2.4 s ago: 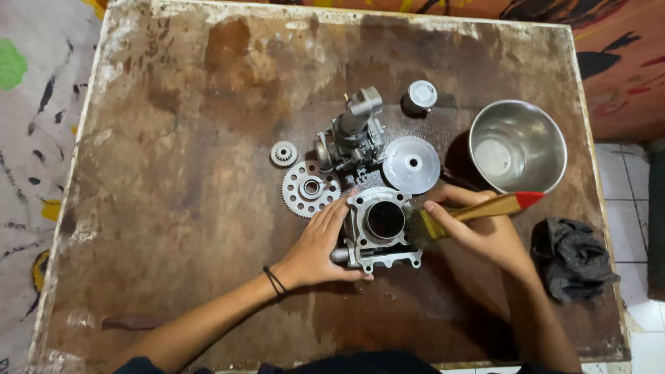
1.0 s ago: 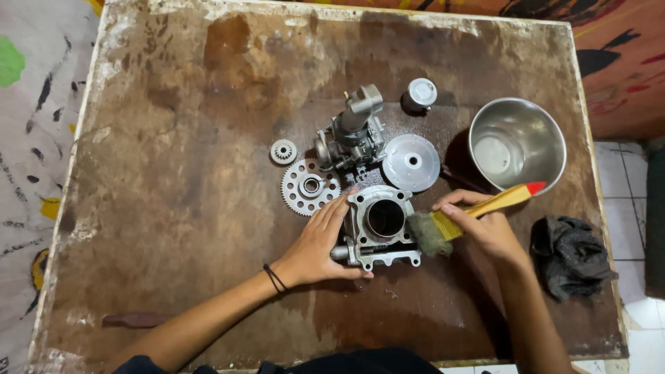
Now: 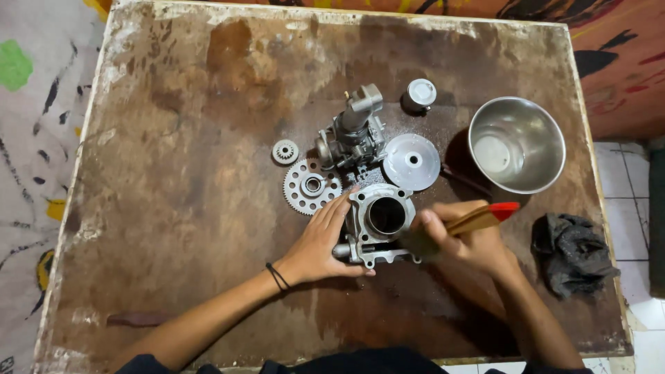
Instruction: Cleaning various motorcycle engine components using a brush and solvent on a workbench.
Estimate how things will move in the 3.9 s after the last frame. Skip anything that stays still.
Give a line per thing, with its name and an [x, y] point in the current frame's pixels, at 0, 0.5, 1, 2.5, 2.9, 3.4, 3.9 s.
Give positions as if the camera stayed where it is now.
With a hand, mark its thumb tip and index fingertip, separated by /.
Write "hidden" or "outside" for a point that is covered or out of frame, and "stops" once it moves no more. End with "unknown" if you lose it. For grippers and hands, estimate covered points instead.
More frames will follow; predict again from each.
wooden paintbrush with red tip: [459, 225] [445, 252] [424, 256] [437, 262] [466, 231] [415, 247] [414, 250]
left hand: [370, 274]/[354, 189] [370, 274]/[354, 190] [371, 274]/[354, 191] [367, 271]/[368, 218] [365, 267]/[367, 249] [364, 270]/[369, 232] [368, 268]/[354, 212]
right hand: [424, 215]/[421, 222] [411, 240]/[414, 248] [389, 241]/[387, 247] [406, 238]/[400, 241] [443, 211]/[444, 221] [393, 227]/[390, 238] [393, 223]/[392, 238]

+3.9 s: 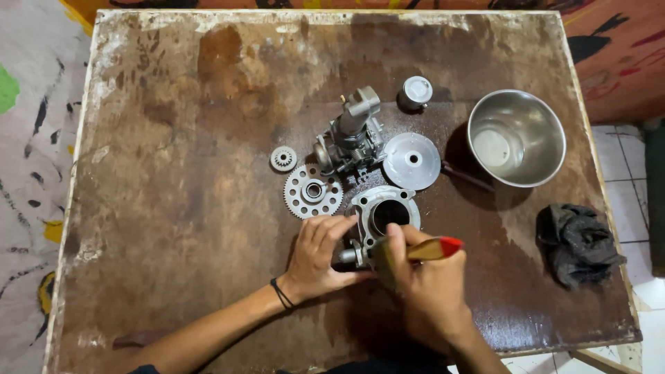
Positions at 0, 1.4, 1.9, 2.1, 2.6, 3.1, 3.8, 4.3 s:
wooden paintbrush with red tip: [416, 255] [415, 266] [460, 244] [416, 261] [447, 241] [463, 238] [466, 240] [432, 251]
left hand: [370, 273]/[352, 218] [364, 274]/[354, 241] stops
right hand: [392, 228]/[392, 243] [387, 242]/[379, 248] [438, 223]/[437, 237] [396, 234]/[392, 245] [427, 219]/[427, 229] [436, 218]/[437, 232] [445, 218]/[447, 226] [408, 232]/[405, 236]

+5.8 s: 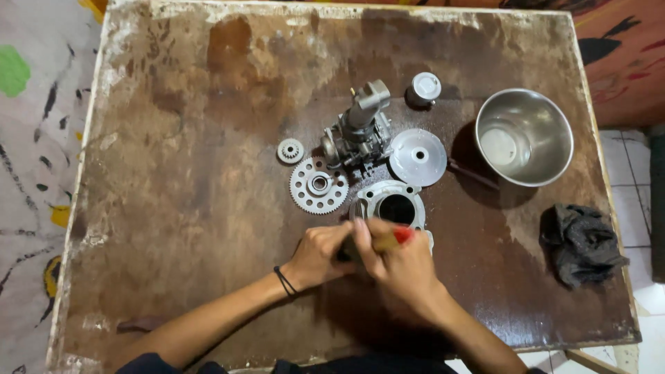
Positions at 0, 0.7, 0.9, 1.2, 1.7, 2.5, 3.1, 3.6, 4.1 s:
wooden paintbrush with red tip: [379, 243] [359, 232] [371, 208] [369, 217] [383, 193] [370, 227] [381, 220] [386, 240] [411, 261]
metal engine cylinder block: [390, 216] [390, 212] [385, 224] [384, 223] [386, 232] [385, 234] [386, 233] [386, 217] [388, 220]
left hand: [358, 265]/[356, 224] [370, 261]/[346, 196] [374, 271]/[347, 197] [373, 269]/[345, 200] [375, 272]/[353, 204] [373, 270]/[356, 228] [373, 271]/[355, 212] [374, 271]/[350, 200] [374, 270]/[350, 198]
right hand: [358, 230]/[368, 246] [342, 232]/[361, 242] [349, 202]/[365, 215] [347, 195]/[351, 193] [352, 196]/[355, 195] [343, 228]/[343, 210] [356, 235]/[353, 214] [364, 264]/[364, 253] [381, 259]/[385, 252]

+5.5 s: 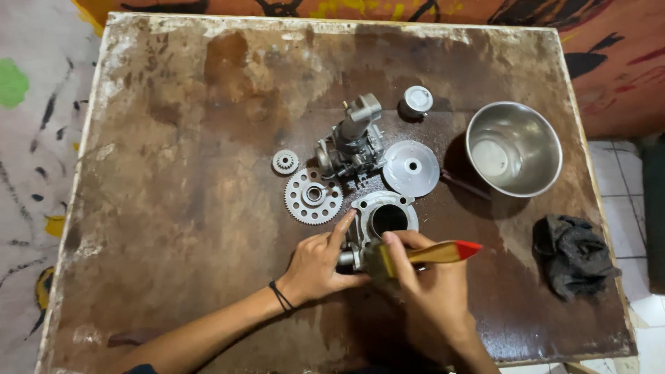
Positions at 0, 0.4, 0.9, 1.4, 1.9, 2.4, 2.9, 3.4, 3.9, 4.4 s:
wooden paintbrush with red tip: [422, 256] [460, 242] [462, 242] [430, 251] [411, 262] [435, 253] [481, 256] [449, 252] [483, 245] [438, 251]
left hand: [369, 278]/[351, 208] [372, 281]/[351, 209] [374, 282]/[353, 209] [370, 279]/[350, 209] [368, 281]/[351, 210] [374, 279]/[352, 209] [374, 281]/[349, 212] [370, 279]/[352, 233] [361, 264]/[354, 232] [351, 261]/[355, 234]
right hand: [387, 240]/[389, 235] [431, 225]/[433, 226] [431, 231]/[435, 231] [401, 238]/[402, 231] [384, 241]/[386, 241] [414, 230]/[420, 242] [446, 235]/[445, 232] [420, 234]/[415, 240] [453, 224]/[445, 232] [411, 235]/[408, 239]

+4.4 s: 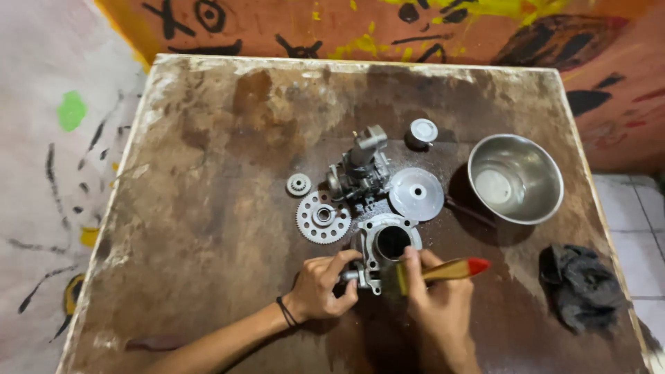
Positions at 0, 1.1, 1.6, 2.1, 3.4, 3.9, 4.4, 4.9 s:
wooden paintbrush with red tip: [434, 273] [432, 287] [443, 278] [461, 278] [461, 273] [466, 276] [421, 282] [419, 301]
left hand: [353, 282]/[357, 256] [351, 285]/[338, 280] stops
right hand: [409, 256]/[407, 261] [403, 258]/[397, 264] [417, 254]/[415, 260] [432, 254]/[432, 262] [437, 249]/[437, 255] [436, 252]/[431, 254] [387, 261]/[383, 264] [384, 273]/[385, 279]

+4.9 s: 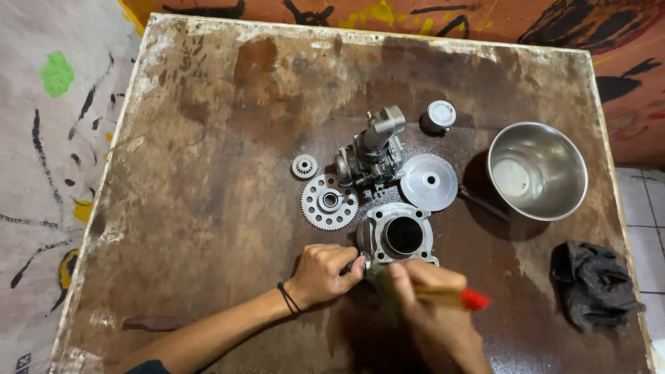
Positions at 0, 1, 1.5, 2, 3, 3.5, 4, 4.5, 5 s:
wooden paintbrush with red tip: [434, 295] [467, 284] [486, 288] [473, 274] [525, 293] [499, 235] [496, 226] [486, 222] [509, 229]
left hand: [363, 259]/[346, 266] [364, 257]/[346, 266] [363, 260]/[347, 269] [371, 280]/[349, 267] [375, 291]/[348, 269] stops
right hand: [398, 264]/[398, 270] [441, 256]/[432, 256] [458, 255]/[444, 257] [446, 249]/[439, 252] [492, 255]/[474, 257] [483, 213]/[462, 218] [468, 209]/[462, 214] [453, 211]/[454, 218] [475, 212]/[461, 220]

